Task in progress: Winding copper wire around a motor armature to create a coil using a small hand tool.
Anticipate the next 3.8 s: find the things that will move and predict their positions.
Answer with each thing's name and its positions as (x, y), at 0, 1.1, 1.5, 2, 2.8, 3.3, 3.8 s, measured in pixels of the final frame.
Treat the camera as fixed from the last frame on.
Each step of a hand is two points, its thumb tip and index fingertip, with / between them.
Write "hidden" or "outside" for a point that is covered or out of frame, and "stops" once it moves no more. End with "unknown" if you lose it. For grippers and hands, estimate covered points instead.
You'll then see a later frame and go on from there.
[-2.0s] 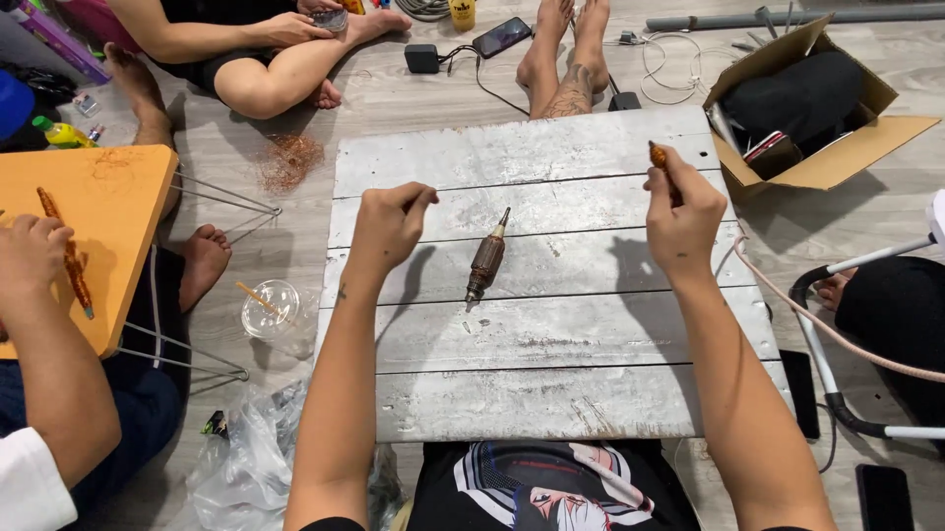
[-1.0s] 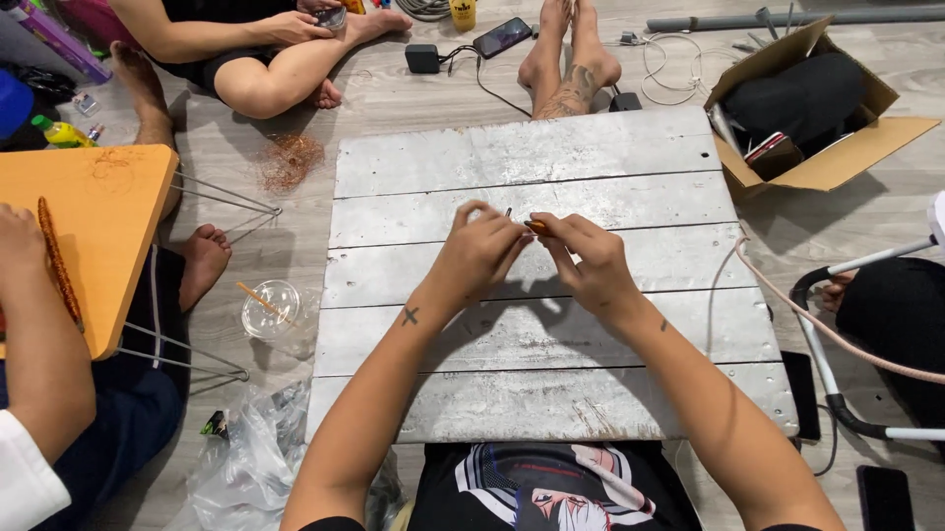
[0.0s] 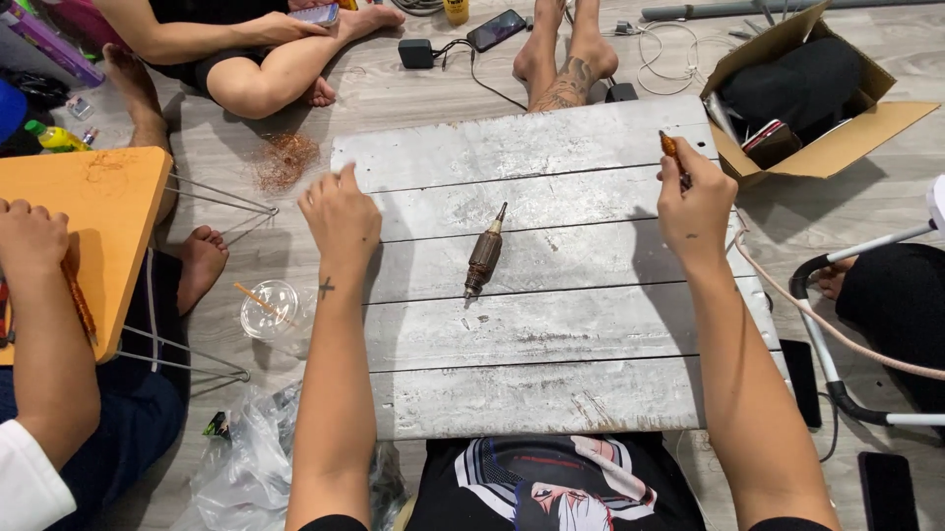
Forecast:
pen wrapped with copper wire: (679, 165) (623, 203) (682, 169) (630, 177) (620, 202) stops
left hand: (359, 196)/(355, 169) (403, 135)/(411, 143) (286, 127)/(299, 144) (324, 140)/(344, 138) (506, 196)/(498, 211) (389, 177)/(398, 182) (353, 223)/(366, 220)
right hand: (667, 156)/(673, 134) (603, 196)/(596, 180) (669, 166)/(669, 154) (618, 189)/(619, 161) (541, 210)/(531, 213) (576, 136)/(564, 137) (648, 226)/(639, 223)

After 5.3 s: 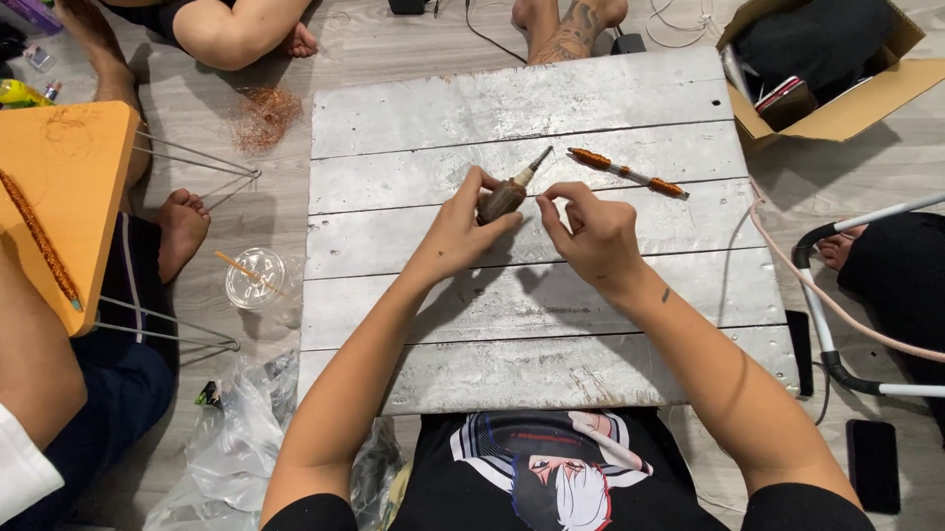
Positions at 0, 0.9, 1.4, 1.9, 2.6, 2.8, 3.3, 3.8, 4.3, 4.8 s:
brown motor armature with metal shaft: (502, 201) (505, 183) (517, 177) (517, 226) (521, 212) (497, 188) (491, 188) (466, 211) (495, 267) (507, 250)
left hand: (519, 215)/(498, 192) (490, 182)/(498, 163) (500, 176)/(500, 163) (503, 212)/(516, 201) (520, 224)/(525, 178) (505, 204)/(532, 201) (489, 176)/(499, 181) (472, 185)/(492, 185) (510, 235)/(524, 241) (529, 247)/(535, 229)
right hand: (545, 197)/(547, 199) (533, 209)/(534, 190) (524, 213)/(522, 207) (540, 229)/(549, 237) (544, 209)/(534, 199) (526, 202)/(519, 193) (521, 221)/(521, 208) (526, 224)/(528, 221) (542, 211)/(542, 211) (524, 231)/(528, 225)

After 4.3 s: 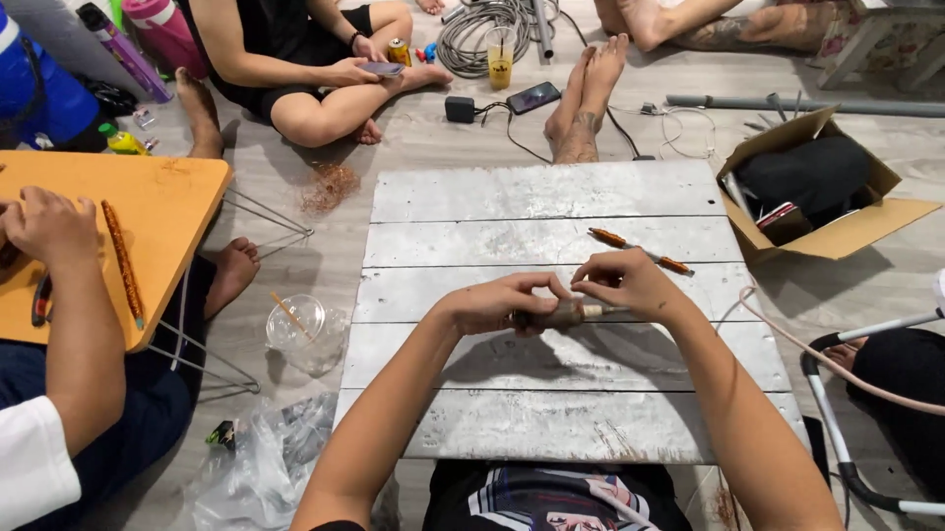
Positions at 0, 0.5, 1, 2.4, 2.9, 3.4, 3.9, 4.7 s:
brown motor armature with metal shaft: (554, 314) (550, 311) (527, 259) (539, 286) (548, 321) (534, 294) (531, 286) (502, 252)
left hand: (554, 298)/(564, 305) (563, 315)/(567, 302) (528, 269)/(533, 245) (541, 262)/(550, 268) (549, 300)/(543, 292) (533, 276)/(529, 268) (532, 270)/(529, 266) (495, 232)/(499, 233)
right hand: (580, 283)/(580, 283) (564, 298)/(569, 292) (560, 288)/(560, 286) (545, 300)/(549, 310) (566, 279)/(565, 278) (561, 282)/(557, 281) (569, 270)/(565, 272) (591, 270)/(586, 255)

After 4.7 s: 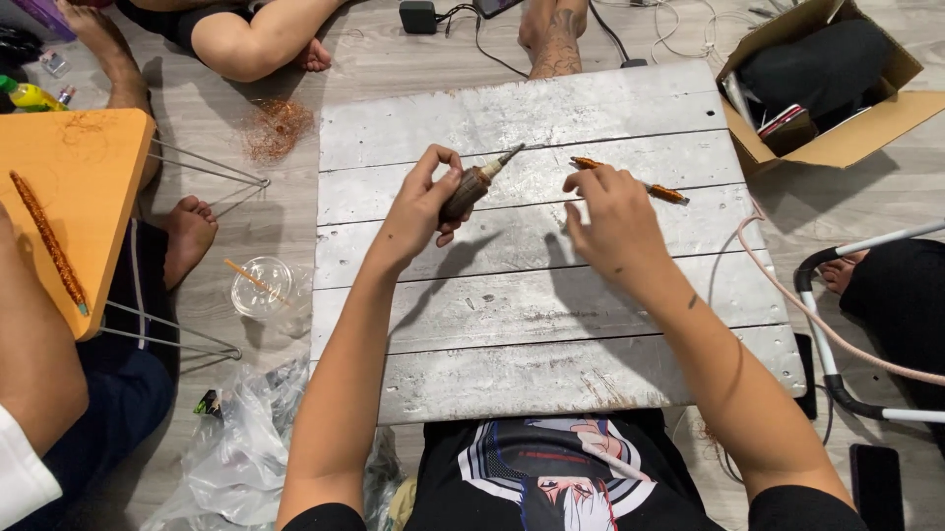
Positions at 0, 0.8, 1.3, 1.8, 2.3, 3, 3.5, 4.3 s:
brown motor armature with metal shaft: (467, 192) (509, 213) (490, 195) (502, 197) (511, 202) (508, 207) (512, 208) (513, 222)
left hand: (456, 168)/(461, 168) (504, 196)/(505, 198) (485, 178)/(511, 183) (494, 177)/(517, 184) (511, 177)/(523, 187) (523, 201)/(528, 201) (536, 216)/(529, 222) (526, 206)/(521, 233)
right hand: (574, 205)/(569, 187) (532, 214)/(540, 213) (588, 168)/(582, 170) (534, 213)/(553, 153) (520, 217)/(523, 214) (555, 197)/(559, 202) (549, 206)/(546, 205) (548, 207)/(544, 205)

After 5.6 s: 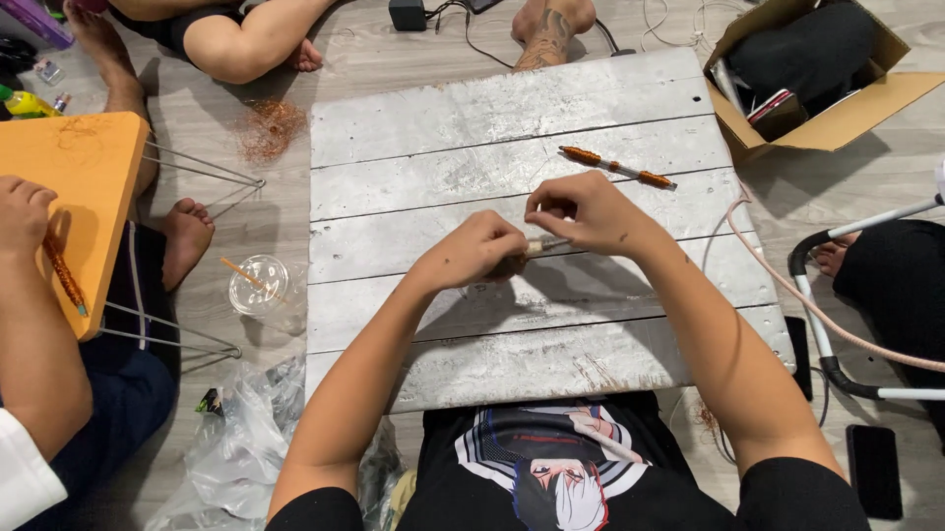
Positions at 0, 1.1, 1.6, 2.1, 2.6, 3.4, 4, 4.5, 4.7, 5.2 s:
brown motor armature with metal shaft: (511, 255) (500, 256) (476, 237) (484, 245) (491, 262) (486, 262) (468, 234) (491, 256) (473, 231) (493, 272)
left hand: (527, 248)/(505, 281) (519, 242)/(496, 277) (491, 221)/(489, 249) (503, 229)/(494, 256) (510, 250)/(498, 279) (507, 251)/(495, 280) (484, 215)/(485, 246) (512, 242)/(496, 273) (489, 215)/(488, 244) (515, 266)/(496, 290)
right hand: (534, 214)/(532, 215) (527, 218)/(525, 217) (515, 234)/(514, 232) (512, 239)/(507, 240) (517, 228)/(512, 229) (516, 227)/(513, 225) (515, 242)/(507, 240) (515, 224)/(512, 220) (511, 250)/(503, 250) (520, 232)/(518, 233)

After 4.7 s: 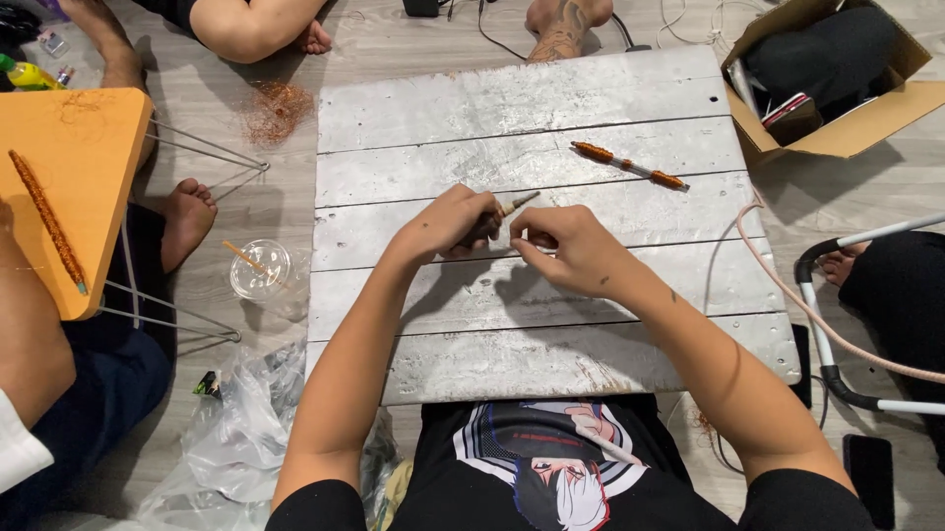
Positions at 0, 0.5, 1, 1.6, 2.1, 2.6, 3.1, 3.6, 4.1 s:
brown motor armature with metal shaft: (481, 223) (500, 265) (478, 225) (472, 216) (498, 247) (475, 210) (492, 235) (486, 246) (471, 219)
left hand: (498, 208)/(495, 236) (523, 260)/(502, 284) (499, 208)/(496, 241) (485, 204)/(484, 230) (505, 265)/(490, 276) (496, 231)/(458, 238) (506, 259)/(483, 262) (498, 270)/(477, 272) (487, 240)/(465, 247)
right hand: (520, 244)/(512, 243) (530, 225)/(527, 227) (519, 232)/(515, 230) (520, 234)/(515, 235) (522, 214)/(520, 217) (516, 226)/(514, 228) (519, 230)/(513, 228) (512, 213)/(512, 214) (506, 230)/(508, 229)

